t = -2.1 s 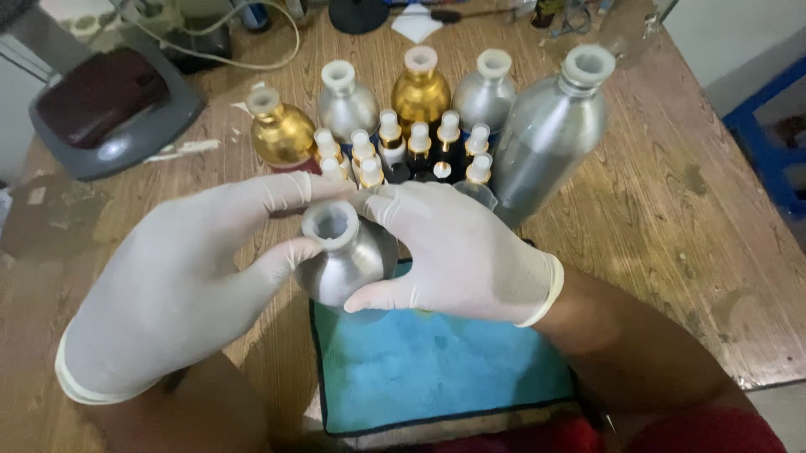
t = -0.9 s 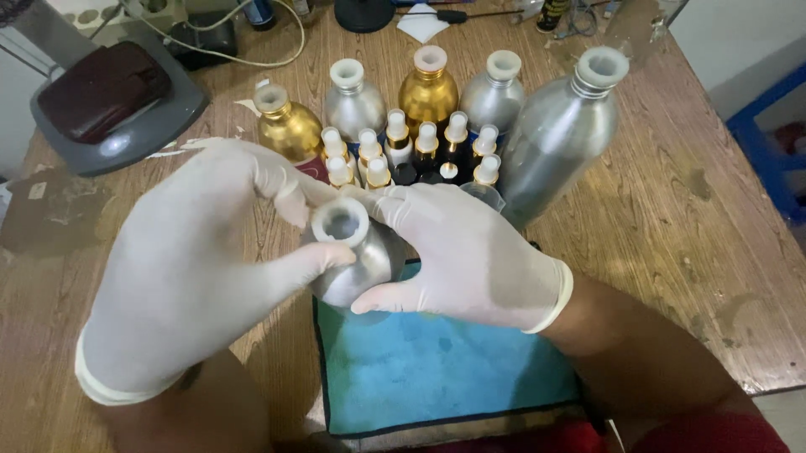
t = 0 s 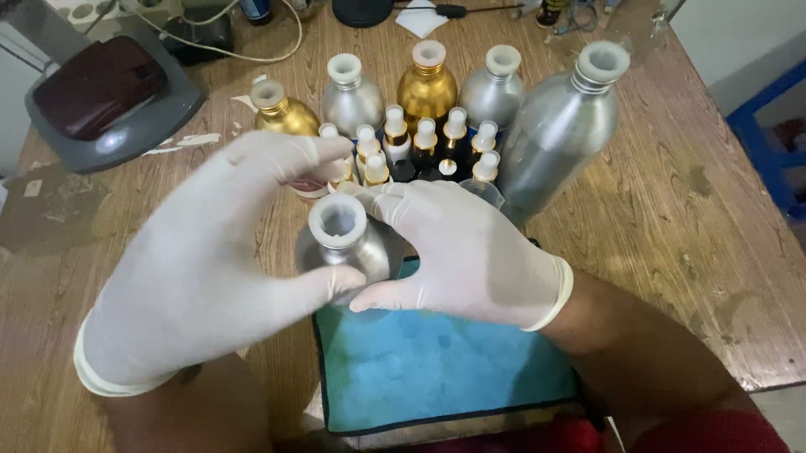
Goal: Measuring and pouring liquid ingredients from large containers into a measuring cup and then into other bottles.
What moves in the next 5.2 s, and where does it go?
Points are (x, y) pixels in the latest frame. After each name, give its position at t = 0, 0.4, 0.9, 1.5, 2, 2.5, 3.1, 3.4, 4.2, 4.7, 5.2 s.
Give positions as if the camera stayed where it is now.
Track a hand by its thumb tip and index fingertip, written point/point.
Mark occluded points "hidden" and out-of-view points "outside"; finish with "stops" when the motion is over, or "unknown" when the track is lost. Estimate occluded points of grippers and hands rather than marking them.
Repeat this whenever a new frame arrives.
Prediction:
large silver aluminium bottle: (350, 258) (352, 263) (350, 261) (353, 270) (359, 267) stops
white plastic bottle stopper: (338, 220) (337, 221) (334, 220) (348, 232) (407, 276) (556, 342) (535, 285) (521, 283) stops
left hand: (352, 279)/(343, 147) (336, 260)/(338, 156) (338, 257)/(340, 149) (338, 272)/(363, 186) (374, 307)/(413, 231) (365, 347)/(366, 211) (347, 325)/(293, 170) (353, 334)/(289, 200) (394, 335)/(333, 211) (407, 330)/(342, 220) (403, 318)/(341, 222)
right hand: (361, 311)/(345, 195) (360, 312)/(350, 203) (359, 312)/(344, 200) (364, 316)/(347, 195) (424, 311)/(392, 247) (574, 371)/(524, 329) (531, 293)/(542, 285) (521, 302)/(524, 277) (493, 307)/(484, 269) (490, 307)/(489, 275) (484, 304)/(484, 276)

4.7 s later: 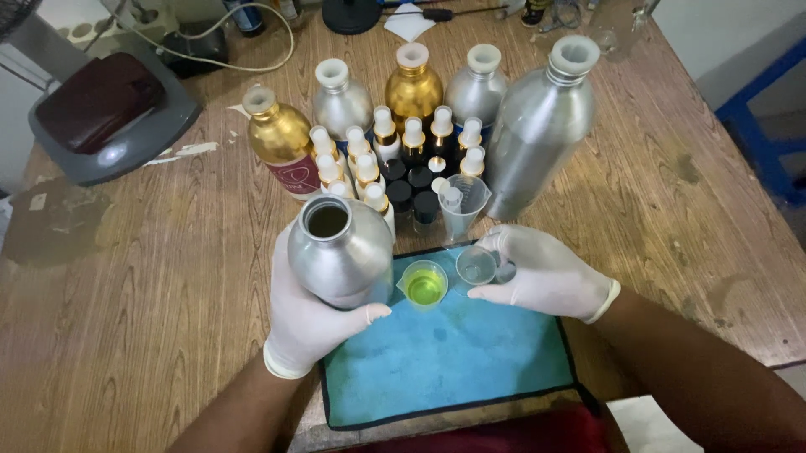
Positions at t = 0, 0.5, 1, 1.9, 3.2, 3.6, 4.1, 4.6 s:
large silver aluminium bottle: (343, 255) (341, 257) (333, 269) (340, 281) (365, 287) stops
left hand: (389, 319)/(323, 216) (385, 307)/(323, 217) (376, 317)/(311, 226) (364, 331)/(317, 232) (371, 336)/(360, 236) (371, 334)/(365, 235) (372, 329)/(370, 227) (371, 329)/(369, 229)

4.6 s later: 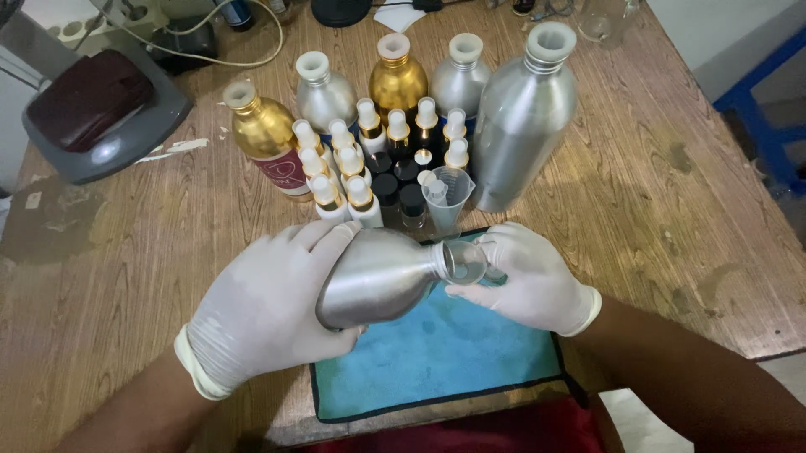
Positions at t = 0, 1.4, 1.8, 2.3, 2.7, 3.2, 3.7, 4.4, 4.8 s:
large silver aluminium bottle: (348, 281) (347, 277) (336, 276) stops

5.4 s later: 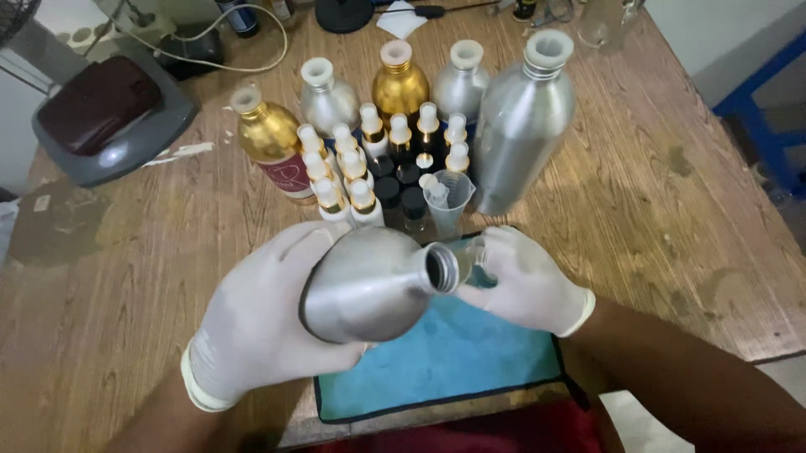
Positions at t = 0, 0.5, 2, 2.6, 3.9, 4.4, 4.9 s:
large silver aluminium bottle: (353, 287) (331, 300) (323, 284) (323, 284) (319, 285) (308, 289) (300, 295)
white plastic bottle stopper: hidden hidden hidden hidden (511, 293) (337, 274) (292, 253)
small clear measuring cup: (463, 263) (436, 266) (444, 266) (449, 267) (444, 265) hidden hidden
left hand: (361, 341)/(343, 230) (346, 377)/(308, 246) (350, 345)/(319, 242) (347, 347)/(330, 243) (345, 344)/(316, 241) (334, 345)/(331, 244) (324, 344)/(325, 237)
right hand: (453, 291)/(452, 264) (447, 284)/(448, 252) (440, 287)/(439, 257) (443, 299)/(440, 253) (512, 309)/(491, 287) (338, 288)/(281, 260) (297, 279)/(242, 221)

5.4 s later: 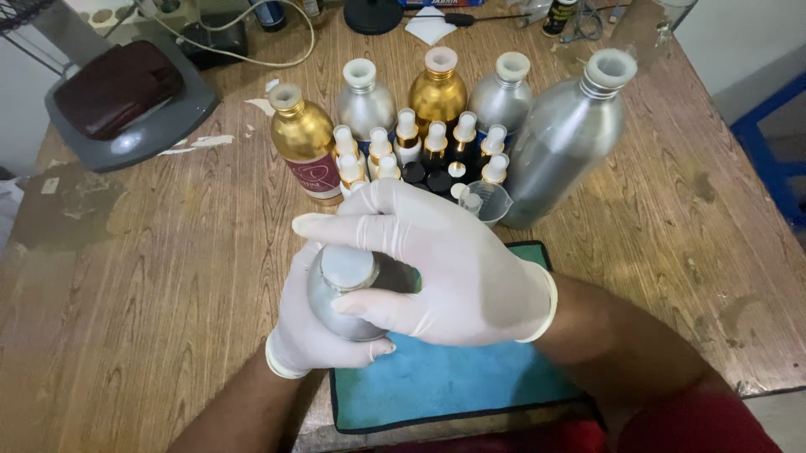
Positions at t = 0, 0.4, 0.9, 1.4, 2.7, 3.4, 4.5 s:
white plastic bottle stopper: (348, 266) (349, 265) (354, 256) (376, 258) (354, 272) (355, 269) (354, 263)
left hand: (384, 352)/(372, 231) (380, 355)/(370, 240) (378, 352)/(377, 254) (378, 353)/(375, 244) (384, 355)/(376, 217) (384, 355)/(376, 244) (384, 351)/(384, 249)
right hand: (354, 300)/(311, 229) (351, 304)/(316, 229) (368, 286)/(324, 221) (373, 285)/(345, 229) (372, 295)/(315, 258) (356, 311)/(314, 240) (363, 292)/(328, 248)

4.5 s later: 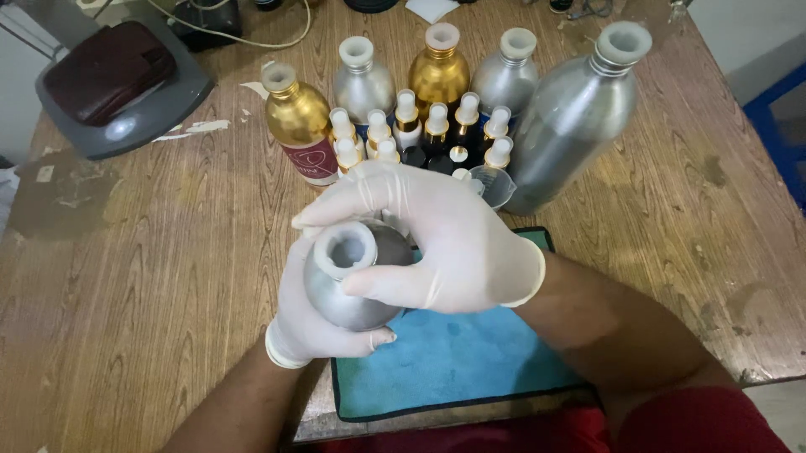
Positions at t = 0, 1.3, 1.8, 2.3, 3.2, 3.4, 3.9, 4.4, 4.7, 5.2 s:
large silver aluminium bottle: (358, 282) (358, 282) (352, 281) (267, 259) (268, 176) (271, 176) (270, 168) (282, 165) stops
white plastic bottle stopper: (345, 250) (356, 249) (349, 245) (171, 245) (201, 115) (203, 114) (212, 97) (226, 91) stops
left hand: (380, 341)/(379, 235) (393, 334)/(354, 209) (384, 330)/(365, 214) (338, 304)/(260, 208) (323, 206)/(226, 156) (325, 204)/(228, 155) (330, 209)/(233, 148) (296, 214)/(194, 150) (319, 284)/(221, 223) (439, 270)/(441, 224)
right hand: (355, 281)/(317, 235) (372, 269)/(323, 224) (345, 270)/(315, 219) (577, 191)/(560, 6) (585, 81)/outside (595, 68)/outside (653, 115)/outside (780, 14)/outside (671, 133)/(679, 96) (571, 201)/(599, 165)

